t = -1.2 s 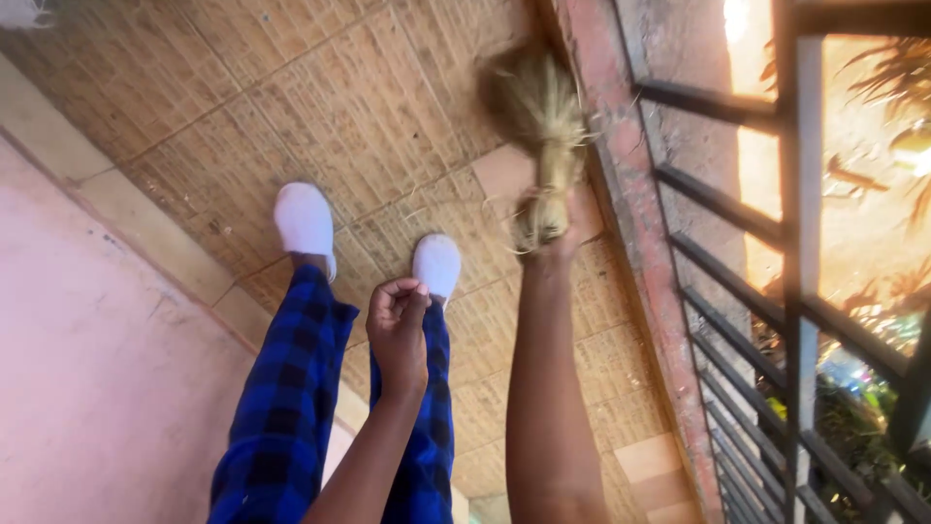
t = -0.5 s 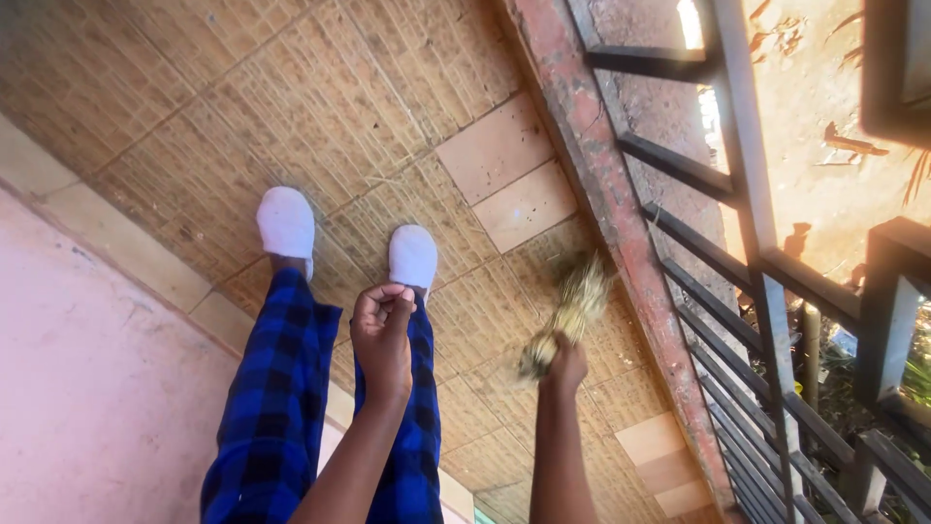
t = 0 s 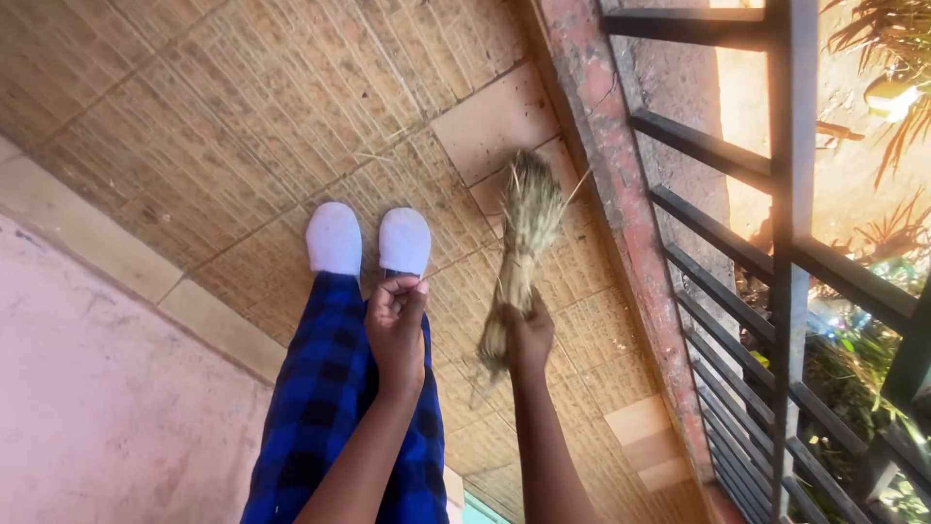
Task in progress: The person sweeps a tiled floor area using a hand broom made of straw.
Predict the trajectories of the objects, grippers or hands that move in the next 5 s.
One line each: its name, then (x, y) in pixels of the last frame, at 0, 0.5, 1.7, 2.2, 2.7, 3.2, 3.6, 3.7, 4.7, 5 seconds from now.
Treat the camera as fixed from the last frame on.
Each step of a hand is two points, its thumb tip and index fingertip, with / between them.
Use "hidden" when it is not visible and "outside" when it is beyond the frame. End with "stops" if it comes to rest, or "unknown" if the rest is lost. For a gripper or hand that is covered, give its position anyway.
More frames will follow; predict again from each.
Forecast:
straw hand broom: (519, 255) (503, 211) (458, 74) (475, 236) (339, 80) (409, 72) (400, 67) (425, 167) (215, 131) (212, 46)
left hand: (421, 287)/(412, 283) (423, 287)/(416, 288) (420, 261)/(412, 258) (410, 262)/(403, 261) (406, 261)/(397, 261) (389, 262)/(379, 261) (353, 244)/(345, 242) (334, 252)/(327, 251) (195, 231)/(196, 226) (56, 227)/(55, 235)
right hand: (506, 303)/(523, 282) (491, 264)/(504, 245) (440, 191)/(482, 137) (471, 309)/(491, 269) (375, 151)/(367, 108) (418, 167)/(434, 110) (424, 150)/(432, 145) (444, 222)/(447, 211) (283, 237)/(274, 186) (294, 106)/(288, 126)

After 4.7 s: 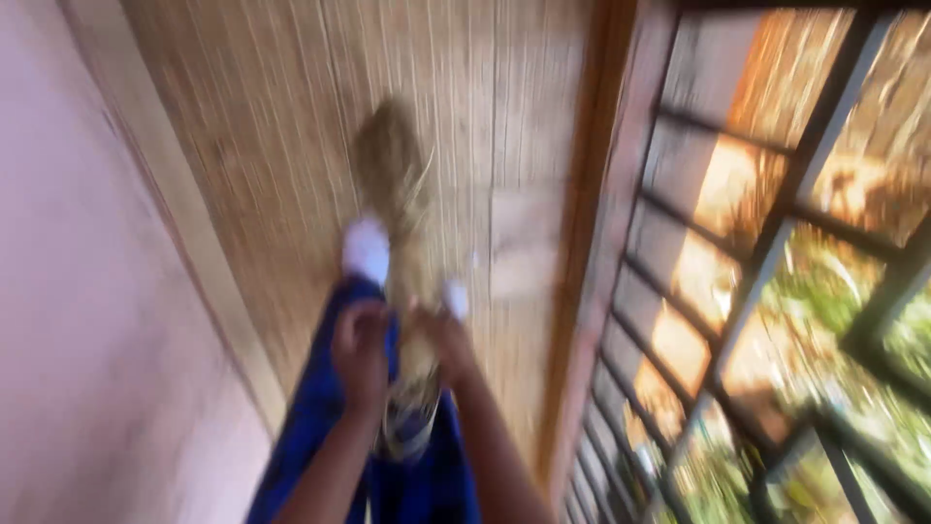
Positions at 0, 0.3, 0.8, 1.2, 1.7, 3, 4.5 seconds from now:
straw hand broom: (404, 247) (412, 188) (521, 248) (553, 194) (577, 135) (527, 272) (494, 287)
left hand: (381, 314)/(379, 310) (305, 284)/(296, 286) (428, 363)/(421, 362) (485, 343)/(478, 340) (482, 346)/(477, 344) (482, 320)/(475, 317) (479, 311)/(472, 308)
right hand: (418, 330)/(424, 294) (447, 243)/(430, 247) (542, 311)/(540, 305) (539, 267)/(560, 243) (567, 201)/(595, 170) (522, 332)/(546, 304) (527, 329)/(539, 307)

